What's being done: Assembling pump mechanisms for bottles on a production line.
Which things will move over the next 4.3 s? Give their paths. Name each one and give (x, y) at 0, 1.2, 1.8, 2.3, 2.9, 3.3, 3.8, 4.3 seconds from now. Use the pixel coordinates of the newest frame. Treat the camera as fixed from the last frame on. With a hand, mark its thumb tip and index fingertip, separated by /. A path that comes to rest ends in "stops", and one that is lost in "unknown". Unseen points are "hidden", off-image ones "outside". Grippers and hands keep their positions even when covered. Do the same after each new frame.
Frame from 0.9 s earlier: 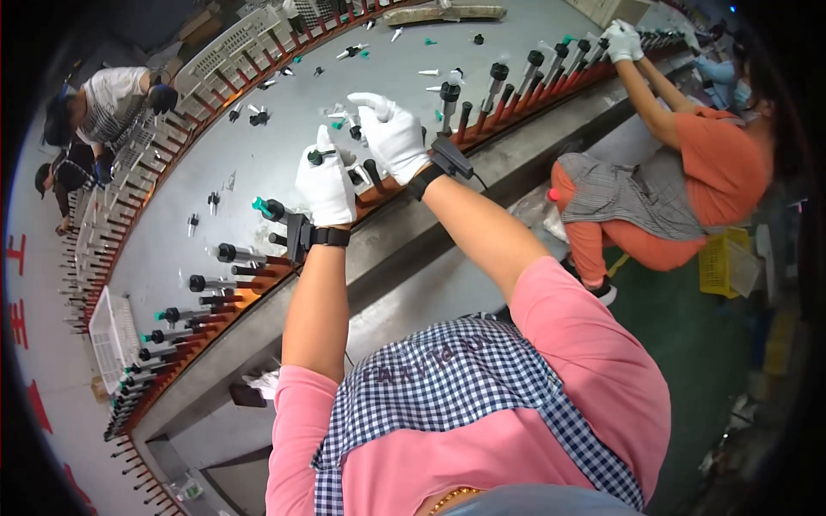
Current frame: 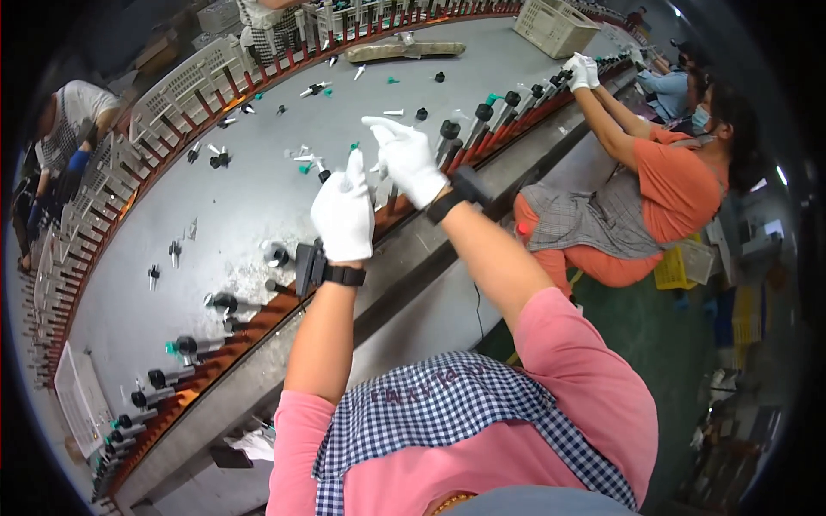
black-collared pump: (338, 183) (202, 341) (202, 341) (202, 341) (202, 341) hidden hidden hidden
black-collared pump: (390, 161) (140, 459) (140, 459) (140, 459) (140, 459) (140, 459) hidden hidden
black-collared pump: (449, 130) (309, 255) (154, 457) (154, 457) (154, 457) (154, 457) hidden hidden
pump with green nozzle: (484, 112) (362, 233) (171, 450) stops
black-collared pump: (511, 98) (511, 98) (338, 209) (262, 329) (160, 465) stops
black-collared pump: (537, 90) (537, 90) (393, 169) (324, 317) (188, 484) stops
pump with black nozzle: hidden (519, 124) (519, 124) (519, 124) (311, 219) (267, 276) (210, 343) (210, 343)
black-collared pump: hidden (546, 115) (546, 115) (546, 115) (365, 214) (146, 451) stops
black-collared pump: hidden hidden (522, 102) (522, 102) (522, 102) (522, 102) (320, 235) (164, 453)
black-collared pump: hidden hidden hidden (514, 262) (514, 262) (514, 262) (383, 216) (182, 392)
left hand: (353, 166)/(356, 176) (315, 213)/(323, 220) (350, 194)/(340, 187) (283, 265)/(268, 250) (334, 227)/(340, 200) (291, 301)/(286, 275) (333, 225)/(346, 192) (325, 306)/(328, 285)
right hand: (372, 131)/(363, 124) (342, 183)/(336, 169) (366, 150)/(359, 148) (333, 239)/(335, 223) (352, 185)/(337, 166) (386, 241)/(378, 219) (356, 177)/(340, 161) (418, 214)/(414, 191)

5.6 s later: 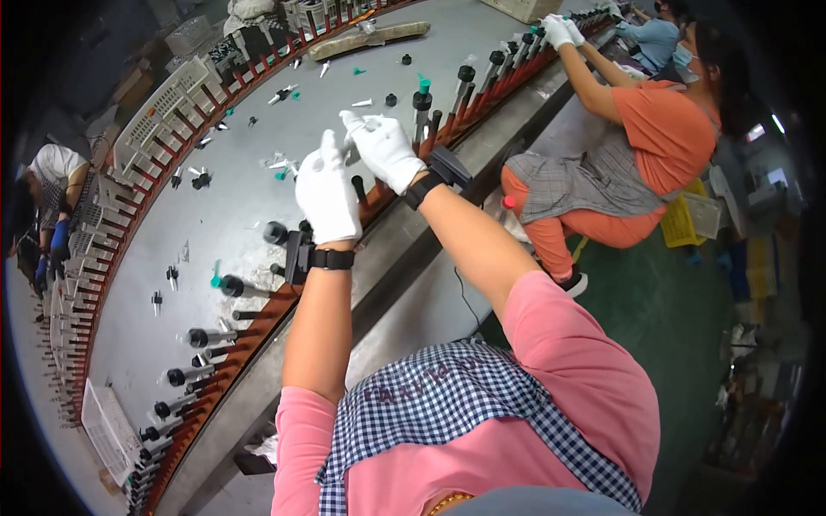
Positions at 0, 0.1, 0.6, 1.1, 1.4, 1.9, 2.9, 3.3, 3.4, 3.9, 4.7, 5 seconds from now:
black-collared pump: (320, 161) (315, 174) (222, 321) (222, 321) (222, 321) (222, 321) hidden hidden hidden hidden hidden hidden
black-collared pump: (364, 129) (357, 133) (322, 185) (322, 185) (322, 185) (322, 185) (322, 185) hidden hidden hidden hidden hidden
pump with green nozzle: (422, 99) (422, 99) (422, 99) (304, 177) (292, 237) (184, 405) (184, 405) (184, 405) (184, 405) (184, 405) hidden hidden
black-collared pump: (466, 74) (466, 74) (466, 74) (364, 128) (360, 176) (191, 358) (191, 358) (191, 358) (191, 358) (191, 358) hidden hidden
black-collared pump: hidden hidden hidden (449, 105) (449, 105) (387, 127) (245, 278) stops
pump with green nozzle: hidden hidden hidden (479, 84) (479, 84) (479, 84) (319, 179) (284, 230) stops
black-collared pump: hidden hidden hidden hidden (487, 66) (487, 66) (361, 134) (331, 179) stops
black-collared pump: hidden hidden hidden hidden hidden (383, 133) (383, 133) (383, 133) (383, 133) (328, 179) (247, 271) (247, 271)
pump with green nozzle: hidden hidden hidden hidden hidden (443, 110) (443, 110) (443, 110) (443, 110) (381, 151) (298, 222) (298, 222)
pump with black nozzle: hidden hidden hidden hidden hidden hidden (476, 81) (476, 81) (476, 81) (476, 81) (340, 146) (330, 171)
black-collared pump: hidden hidden hidden hidden hidden hidden hidden (500, 59) (500, 59) (500, 59) (392, 109) (389, 122)
left hand: (340, 144)/(332, 143) (326, 150)/(337, 156) (289, 243)/(276, 226) (314, 157)/(319, 159) (293, 210)/(294, 206) (353, 253)/(326, 227) (345, 177)/(345, 149) (326, 260)/(329, 227) (343, 253)/(345, 220) (343, 184)/(347, 166) (360, 158)/(365, 134) (338, 209)/(345, 181)
right hand: (344, 118)/(343, 140) (335, 122)/(339, 150) (379, 188)/(375, 172) (343, 119)/(336, 126) (338, 163)/(337, 149) (373, 136)/(365, 117) (352, 137)/(337, 124) (406, 162)/(398, 142) (415, 134)/(410, 115) (359, 148)/(344, 138) (384, 109)/(371, 95) (421, 142)/(411, 123)

